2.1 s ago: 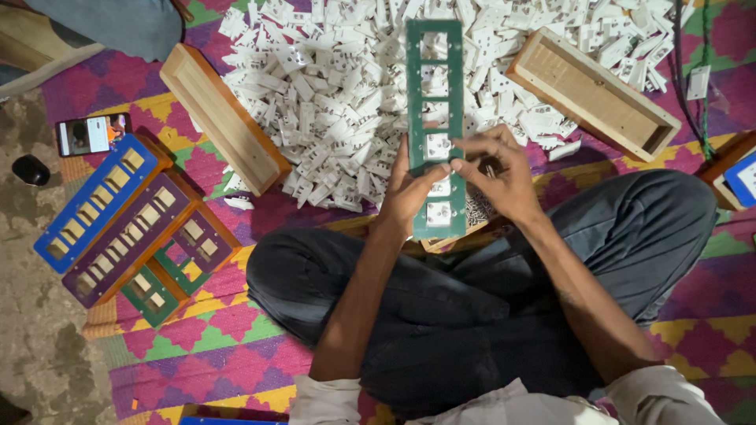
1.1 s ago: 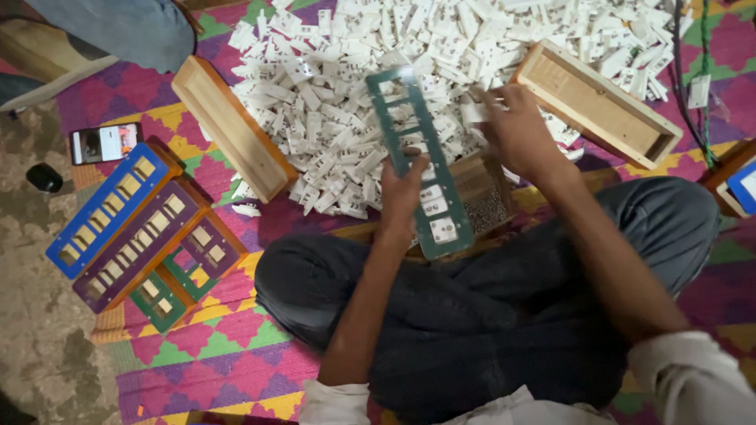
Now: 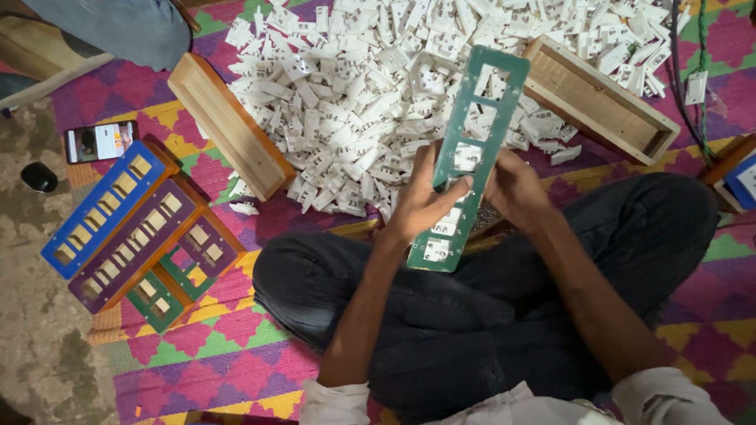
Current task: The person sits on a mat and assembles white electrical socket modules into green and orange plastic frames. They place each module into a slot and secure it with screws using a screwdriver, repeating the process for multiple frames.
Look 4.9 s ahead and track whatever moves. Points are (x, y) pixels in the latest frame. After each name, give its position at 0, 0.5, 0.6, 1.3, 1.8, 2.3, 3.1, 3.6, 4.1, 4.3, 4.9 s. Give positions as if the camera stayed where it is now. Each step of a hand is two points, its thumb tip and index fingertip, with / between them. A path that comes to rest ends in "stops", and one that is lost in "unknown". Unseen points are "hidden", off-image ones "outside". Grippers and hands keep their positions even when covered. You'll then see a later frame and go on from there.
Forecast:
green six-slot switchboard frame: (465, 163) (443, 157) (443, 156) (446, 164) (449, 164) (426, 159) (440, 170) (448, 172) (442, 176) (439, 177) (448, 166)
white square socket module: (467, 157) (443, 147) (443, 147) (446, 153) (449, 156) (423, 147) (442, 160) (450, 160) (440, 155) (436, 154) (446, 146)
left hand: (465, 183)/(452, 140) (450, 165)/(446, 143) (450, 165)/(444, 143) (456, 173)/(450, 148) (460, 177)/(450, 148) (434, 167)/(423, 143) (447, 175)/(443, 153) (454, 176)/(453, 153) (448, 170)/(442, 147) (448, 172)/(439, 154) (454, 168)/(451, 143)
right hand: (495, 146)/(468, 143) (476, 210)/(475, 199) (475, 213)/(477, 202) (471, 160)/(466, 156) (493, 147)/(472, 138) (460, 225)/(453, 210) (465, 163)/(458, 156) (467, 166)/(463, 159) (460, 169)/(468, 158) (454, 171)/(457, 156) (467, 165)/(472, 153)

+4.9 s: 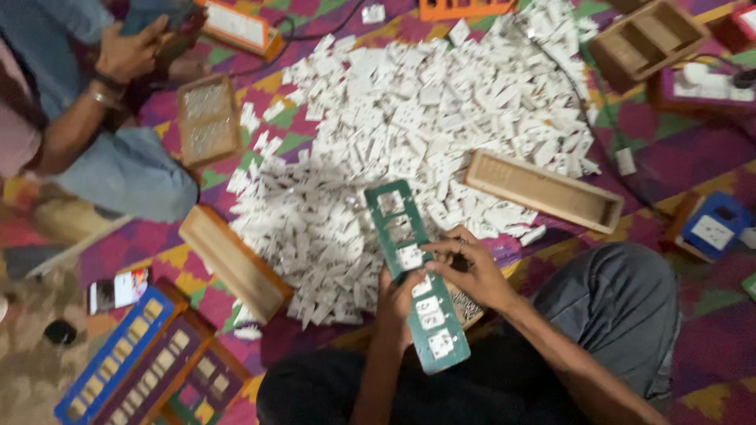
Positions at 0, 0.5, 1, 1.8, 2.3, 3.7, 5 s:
green six-slot switchboard frame: (416, 274) (403, 289) (392, 281) (404, 289) (419, 299) (429, 303) (417, 302)
white square socket module: (410, 256) (395, 266) (387, 262) (405, 273) (421, 285) (433, 292) (419, 291)
narrow white switch module: hidden (449, 196) (437, 190) (405, 249) (422, 260) (438, 268) (423, 267)
left hand: (421, 275)/(414, 252) (370, 260)/(397, 248) (362, 260)/(394, 242) (376, 264)/(416, 254) (394, 275)/(432, 262) (413, 282)/(436, 261) (395, 282)/(421, 256)
right hand: (431, 270)/(433, 258) (436, 202)/(440, 197) (442, 197)/(440, 185) (447, 298)/(459, 298) (450, 264)/(445, 262) (457, 255)/(449, 274) (450, 259)/(440, 284)

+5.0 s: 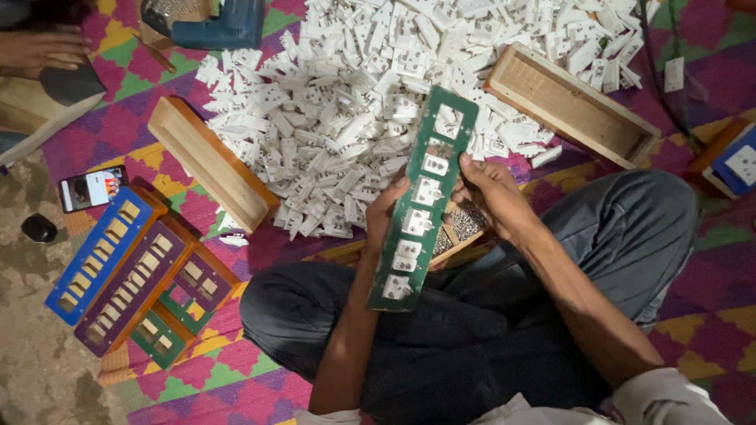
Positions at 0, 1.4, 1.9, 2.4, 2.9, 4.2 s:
green six-slot switchboard frame: (423, 203) (399, 195) (400, 198) (423, 205) (424, 201) (412, 193)
white square socket module: (428, 191) (400, 177) (400, 177) (428, 189) (427, 184) hidden
narrow white switch module: (435, 165) (401, 153) (399, 155) (432, 165) (431, 160) hidden
left hand: (402, 179)/(435, 152) (384, 167)/(411, 164) (373, 166)/(407, 165) (412, 177)/(431, 157) (408, 174)/(431, 157) (414, 173)/(407, 147)
right hand: (466, 160)/(451, 186) (449, 201)/(451, 207) (440, 232)/(433, 226) (455, 175)/(445, 166) (450, 168)/(446, 163) (455, 200)/(447, 197)

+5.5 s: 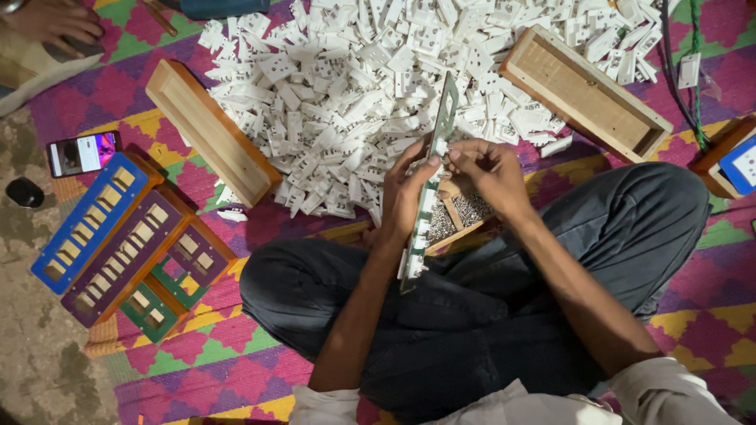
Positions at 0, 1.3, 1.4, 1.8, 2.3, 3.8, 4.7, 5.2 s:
green six-slot switchboard frame: (429, 185) (441, 185) (442, 187) (397, 182) (405, 184) (425, 188) (439, 199) (439, 201)
white square socket module: hidden hidden hidden (396, 161) (405, 164) (428, 175) (443, 188) (445, 190)
narrow white switch module: hidden hidden hidden (394, 134) (405, 137) (435, 146) (452, 161) (456, 162)
narrow white switch module: hidden hidden hidden hidden hidden (439, 129) (459, 146) (462, 148)
left hand: (434, 160)/(435, 137) (452, 166)/(444, 141) (451, 166)/(442, 140) (362, 144)/(404, 128) (369, 140)/(412, 134) (403, 148)/(442, 139) (424, 158)/(451, 129) (428, 160)/(455, 131)
right hand: (453, 157)/(450, 152) (488, 137)/(477, 170) (488, 134)/(478, 169) (489, 121)/(481, 109) (451, 110)/(459, 94) (469, 174)/(466, 169) (477, 158)/(460, 159) (473, 154)/(459, 155)

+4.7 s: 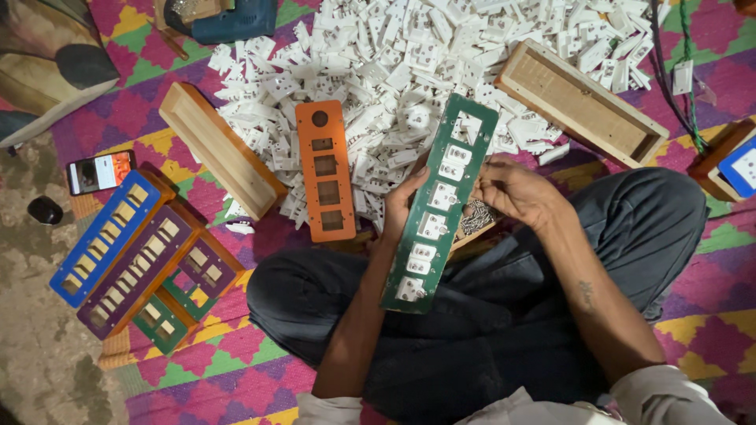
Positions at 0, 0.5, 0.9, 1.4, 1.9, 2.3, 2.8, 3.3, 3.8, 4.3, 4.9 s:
green six-slot switchboard frame: (439, 207) (440, 209) (439, 208) (434, 217) (436, 208) (436, 208) (439, 210) (393, 194) (422, 207) (431, 210) (438, 207)
white square socket module: (443, 196) (445, 198) (445, 196) (440, 202) (441, 195) (441, 196) (443, 198) (388, 175) (425, 190) (436, 196) hidden
narrow white switch module: (451, 170) (455, 171) (453, 169) (447, 176) (448, 169) (449, 170) (451, 170) (383, 154) (427, 166) (442, 171) hidden
narrow white switch module: (457, 156) (460, 157) (458, 154) (451, 162) (451, 154) (453, 155) (457, 156) (381, 142) (429, 153) (444, 159) hidden
left hand: (424, 168)/(450, 140) (428, 169)/(453, 142) (427, 168)/(453, 142) (428, 173)/(455, 154) (423, 165)/(453, 157) (424, 168)/(450, 149) (431, 169)/(457, 145) (360, 154)/(386, 154) (412, 164)/(432, 159) (431, 171)/(439, 146) (449, 178)/(441, 151)
right hand: (477, 168)/(461, 169) (473, 164)/(459, 165) (484, 144)/(463, 148) (468, 156)/(456, 172) (478, 151)/(464, 166) (477, 148)/(455, 169) (478, 148)/(453, 168) (446, 239)/(430, 220) (457, 161)/(452, 154) (459, 166)/(454, 160) (469, 150)/(472, 163)

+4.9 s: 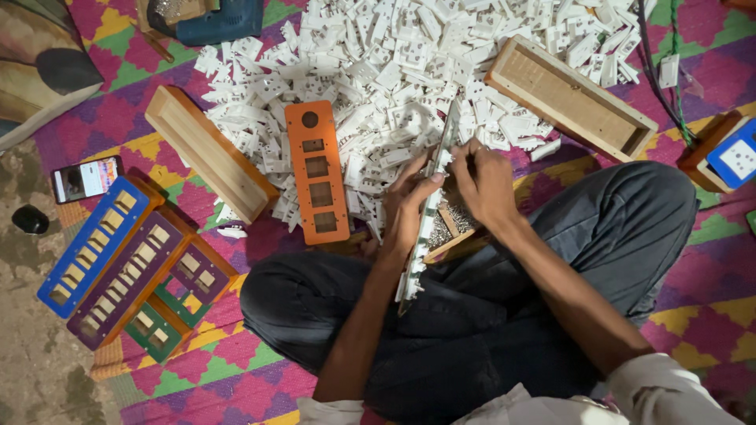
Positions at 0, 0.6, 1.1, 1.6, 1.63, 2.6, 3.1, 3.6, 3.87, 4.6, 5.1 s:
green six-slot switchboard frame: (429, 205) (421, 207) (396, 206) (366, 211) (366, 210) (401, 214) (402, 216) (408, 223) (409, 224) (400, 217) (411, 222)
white square socket module: hidden hidden (397, 189) (366, 194) (365, 192) (405, 201) (407, 203) (414, 211) (416, 211) (404, 199) (416, 204)
narrow white switch module: hidden hidden (399, 160) (365, 166) (363, 165) (414, 175) (415, 177) (424, 184) (426, 185) (407, 174) (422, 181)
narrow white switch module: hidden hidden (401, 146) (364, 150) (362, 148) (419, 159) (420, 162) (430, 171) (432, 171) (410, 161) (425, 169)
white square socket module: hidden hidden hidden hidden hidden (429, 132) (429, 135) (442, 143) (445, 145) (415, 135) (431, 147)
left hand: (438, 177)/(430, 149) (429, 173)/(426, 147) (374, 164)/(408, 152) (327, 160)/(359, 143) (326, 160)/(358, 144) (391, 160)/(419, 146) (386, 157)/(423, 153) (394, 165)/(430, 159) (399, 166)/(436, 158) (383, 156)/(411, 152) (402, 162)/(428, 151)
right hand: (458, 148)/(461, 160) (472, 143)/(456, 177) (464, 151)/(473, 162) (423, 122)/(426, 111) (426, 123)/(428, 110) (471, 128)/(456, 127) (462, 209)/(470, 201) (466, 163)/(462, 158) (464, 157)/(458, 152) (436, 237)/(432, 230) (459, 158)/(455, 151)

